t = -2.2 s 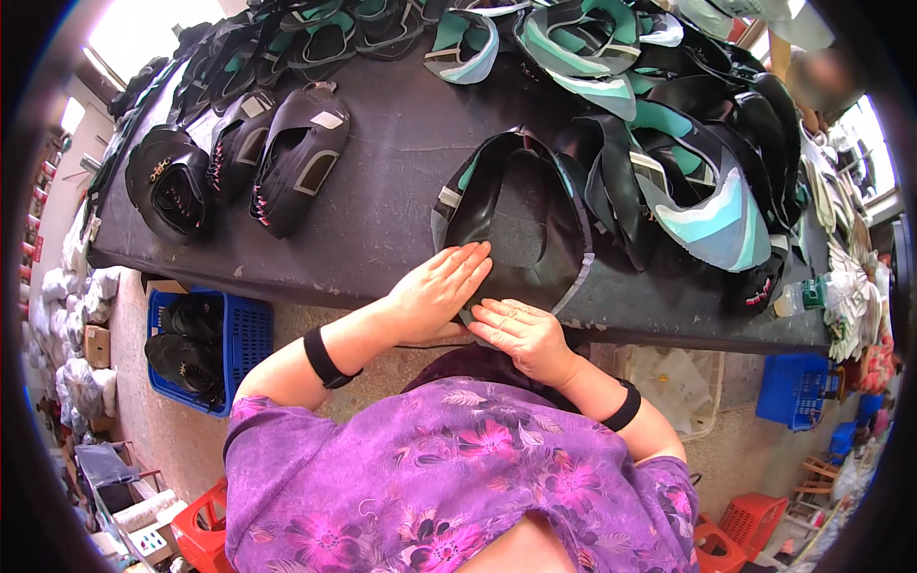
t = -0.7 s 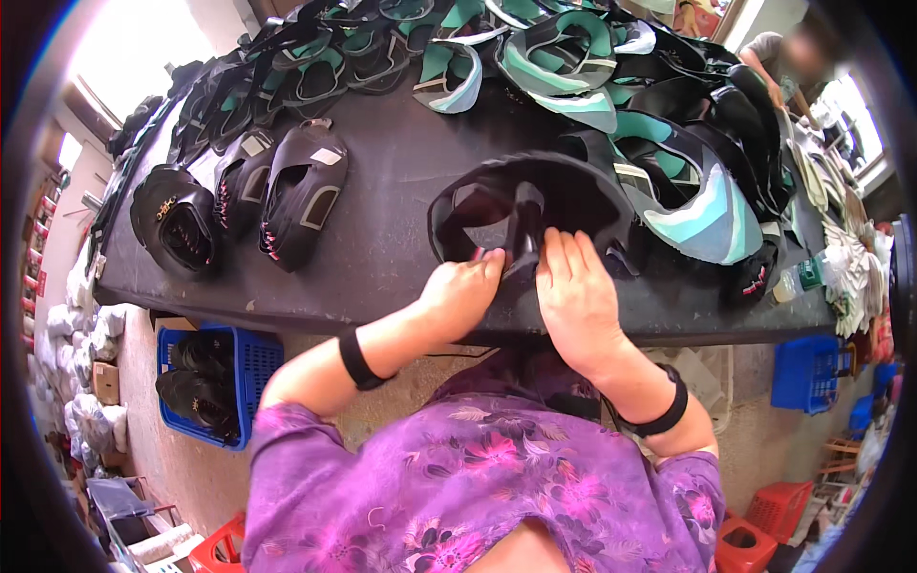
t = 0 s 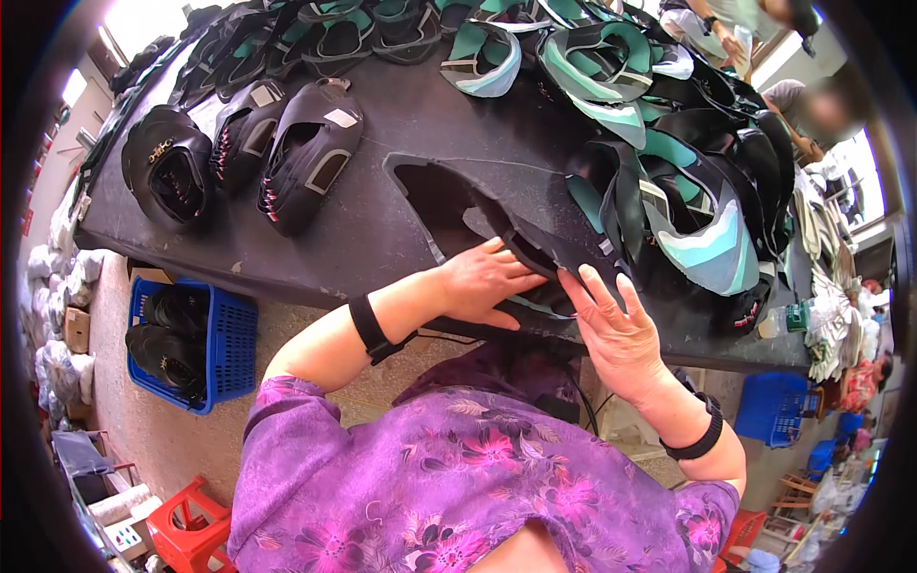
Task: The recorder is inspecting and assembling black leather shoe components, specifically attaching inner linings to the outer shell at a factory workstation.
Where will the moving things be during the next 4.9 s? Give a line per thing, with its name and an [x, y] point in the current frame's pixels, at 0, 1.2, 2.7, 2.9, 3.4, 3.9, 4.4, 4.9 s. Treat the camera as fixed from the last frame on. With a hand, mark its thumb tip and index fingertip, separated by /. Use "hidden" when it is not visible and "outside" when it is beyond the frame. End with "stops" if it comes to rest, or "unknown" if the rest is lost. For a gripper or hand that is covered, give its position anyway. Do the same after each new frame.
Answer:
black leather shoe upper with gold buckle: [494, 241] [551, 241] [151, 126] [135, 131] [164, 181] [153, 194] [165, 160] [154, 161]
left hand: [509, 327]/[544, 278] [558, 339]/[595, 300] [357, 268]/[325, 260] [256, 216]/[240, 213] [213, 234]/[204, 223] [208, 240]/[195, 232] [202, 219]/[194, 202] [189, 200]/[180, 187]
right hand: [593, 319]/[569, 279] [606, 330]/[608, 318] [547, 303]/[546, 287] [549, 314]/[549, 307] [537, 347]/[534, 339] [534, 343]/[530, 337] [527, 340]/[528, 337] [691, 304]/[705, 273]

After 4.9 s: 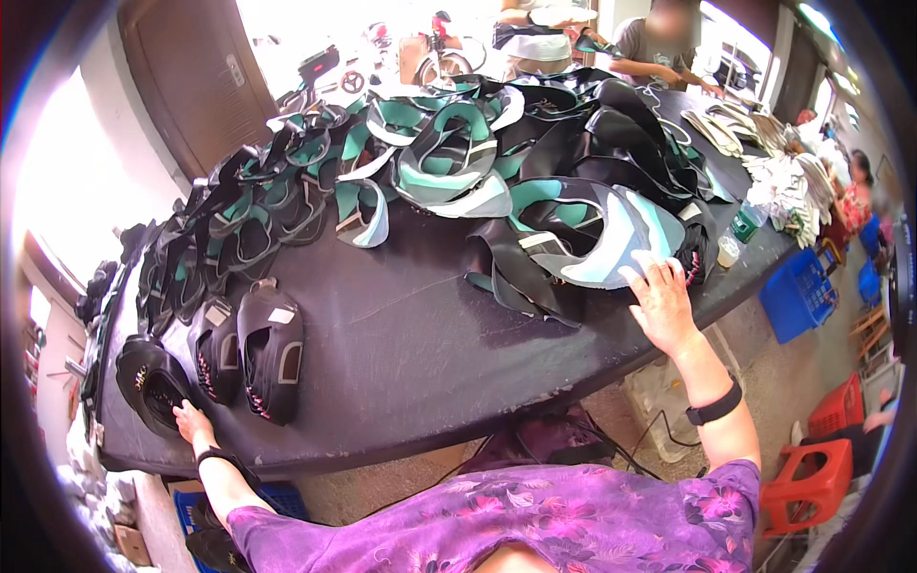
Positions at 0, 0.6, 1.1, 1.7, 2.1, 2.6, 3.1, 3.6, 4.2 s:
black and teal shoe upper with gold buckle: [599, 233] [575, 157] [444, 311] [417, 354] [430, 372] [441, 345] [453, 356] [489, 351] [434, 300]
black fabric inner lining with gray trim: [271, 348] [271, 348] [271, 348] [271, 348] [259, 360] [397, 344] [405, 318] [416, 336] [452, 283]
left hand: [197, 410]/[185, 401] [308, 391]/[293, 370] [429, 433]/[405, 394] [287, 426]/[261, 407] [223, 381]/[230, 376] [487, 402]/[478, 379] [402, 369]/[421, 356] [447, 369]/[463, 346] [376, 325]/[399, 297]
right hand: [633, 304]/[625, 273] [616, 147]/[621, 132] [458, 274]/[438, 222] [448, 450]/[422, 422] [491, 424]/[477, 393] [517, 436]/[513, 391] [528, 467]/[510, 450] [512, 378]/[503, 355] [422, 293]/[427, 279]

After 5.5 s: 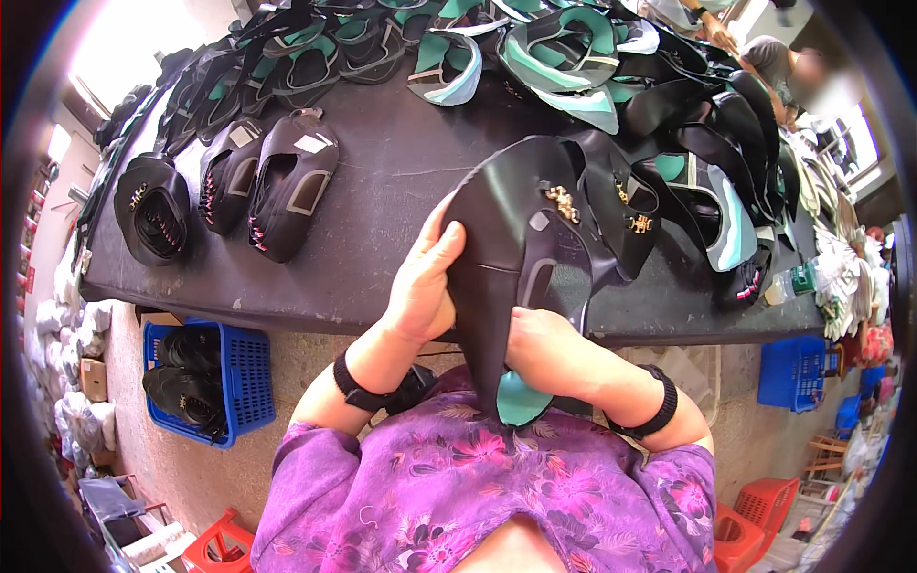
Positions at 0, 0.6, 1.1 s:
black and teal shoe upper with gold buckle: [516, 265] [500, 274] [506, 276]
black fabric inner lining with gray trim: [545, 269] [493, 281] [502, 283]
left hand: [460, 229]/[476, 189] [444, 306]/[454, 271] [492, 400]/[487, 368]
right hand: [501, 354]/[495, 347] [505, 371]/[511, 364] [511, 409]/[518, 374]

